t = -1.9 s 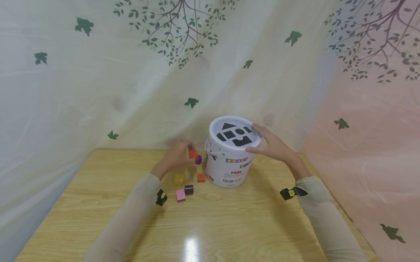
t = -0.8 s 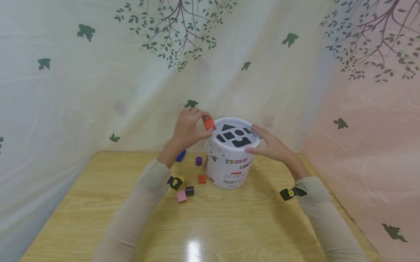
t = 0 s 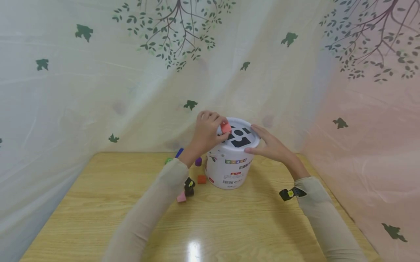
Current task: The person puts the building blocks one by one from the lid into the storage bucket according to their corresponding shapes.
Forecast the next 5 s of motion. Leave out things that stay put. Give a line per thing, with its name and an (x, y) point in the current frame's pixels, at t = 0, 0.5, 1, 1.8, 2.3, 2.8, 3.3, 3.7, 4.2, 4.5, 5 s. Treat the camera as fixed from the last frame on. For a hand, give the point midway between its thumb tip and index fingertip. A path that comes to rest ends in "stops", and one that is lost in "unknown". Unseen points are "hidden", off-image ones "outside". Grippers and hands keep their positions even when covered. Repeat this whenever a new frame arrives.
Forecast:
left hand: (229, 127) (230, 129) (232, 130) (232, 130) (227, 129) (207, 128) (191, 138) (184, 148) (181, 154) (180, 158) (183, 163)

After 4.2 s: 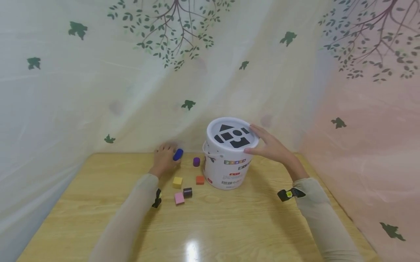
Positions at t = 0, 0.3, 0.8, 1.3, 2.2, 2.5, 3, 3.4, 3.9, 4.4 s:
long blue cylinder block: (178, 154) (179, 155) (182, 160) (183, 160) (185, 124) (197, 117) (225, 115) (236, 122) (239, 123) (240, 125)
left hand: (179, 154) (178, 158) (181, 163) (182, 161) (186, 126) (197, 119) (224, 117) (236, 124) (240, 126) (240, 128)

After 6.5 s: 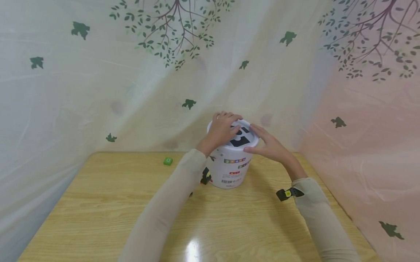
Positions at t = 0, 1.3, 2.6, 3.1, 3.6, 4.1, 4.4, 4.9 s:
short purple cylinder block: (197, 161) (197, 161) (197, 161) (197, 160) (197, 162) (195, 162) (192, 162) (188, 158)
left hand: (242, 122) (205, 127) (201, 159) (199, 161) (199, 163) (197, 163) (193, 164) (188, 161)

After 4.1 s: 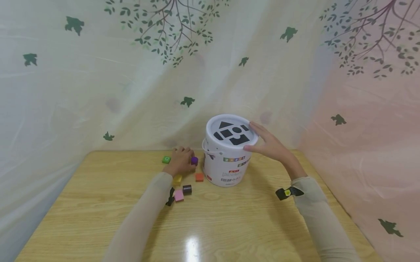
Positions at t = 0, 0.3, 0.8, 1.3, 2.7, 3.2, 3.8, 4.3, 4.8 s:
short purple cylinder block: (194, 161) (191, 161) (187, 157) (187, 143) (222, 120) (233, 123) (237, 124) (237, 125) (237, 128)
left hand: (196, 161) (192, 162) (187, 159) (188, 145) (223, 123) (233, 125) (237, 126) stops

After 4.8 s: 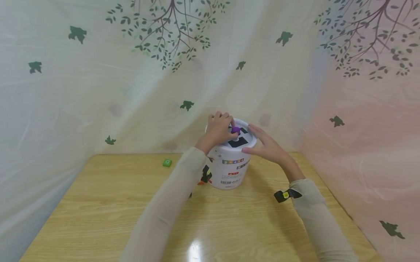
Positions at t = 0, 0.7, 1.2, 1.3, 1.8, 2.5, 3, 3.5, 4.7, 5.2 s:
flat orange square block: (200, 183) (200, 183) (200, 183) (200, 183) (200, 183) (200, 183) (200, 183) (200, 183) (197, 178) (193, 174)
left hand: (236, 130) (235, 129) (224, 124) (220, 123) (198, 131) (195, 166) (196, 174) (197, 177) (196, 181) (196, 175)

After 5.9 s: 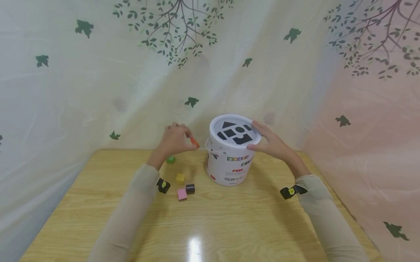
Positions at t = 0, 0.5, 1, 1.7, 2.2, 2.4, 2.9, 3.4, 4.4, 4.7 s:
flat orange square block: (195, 143) (207, 121) (234, 119) (245, 122) (245, 122) (245, 123) (247, 124) (247, 125) hidden hidden
left hand: (194, 143) (207, 122) (234, 119) (245, 123) (245, 122) (246, 122) (247, 123) (247, 126) (247, 122) (241, 120)

